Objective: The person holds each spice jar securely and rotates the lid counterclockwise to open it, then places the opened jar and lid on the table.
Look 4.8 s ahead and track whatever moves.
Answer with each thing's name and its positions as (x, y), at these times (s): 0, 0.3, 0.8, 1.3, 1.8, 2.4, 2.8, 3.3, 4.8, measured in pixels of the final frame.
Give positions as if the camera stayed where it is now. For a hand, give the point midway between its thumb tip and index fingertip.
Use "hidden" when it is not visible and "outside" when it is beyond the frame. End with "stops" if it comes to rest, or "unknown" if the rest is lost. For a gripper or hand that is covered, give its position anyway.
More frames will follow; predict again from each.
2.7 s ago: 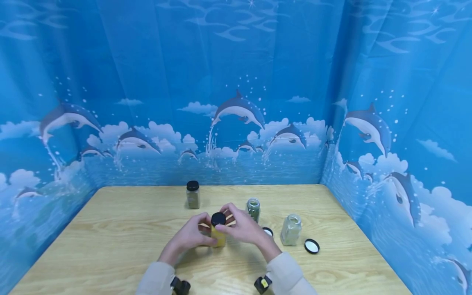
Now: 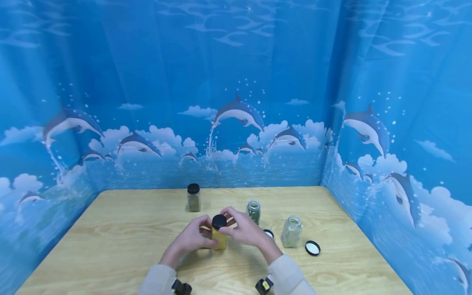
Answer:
black lid with white lining: (219, 221) (219, 221) (219, 220) (219, 221) (219, 220) (219, 221) (221, 217) (230, 214) (246, 237)
right hand: (218, 223) (218, 221) (218, 223) (218, 223) (218, 222) (217, 223) (219, 218) (228, 218) (244, 243)

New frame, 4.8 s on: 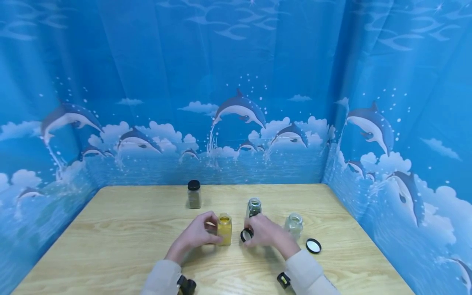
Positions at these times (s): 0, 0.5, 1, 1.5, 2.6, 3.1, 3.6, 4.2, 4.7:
black-lidded jar of brown spice: (194, 195) (194, 195) (194, 195) (194, 195) (194, 195) (195, 196) (197, 199) (197, 214) (198, 223)
left hand: (220, 235) (225, 230) (227, 227) (226, 225) (187, 198) (191, 195) (196, 199) (197, 215) (198, 225)
right hand: (245, 241) (246, 245) (246, 247) (246, 247) (228, 212) (223, 213) (221, 214) (218, 218) (214, 219)

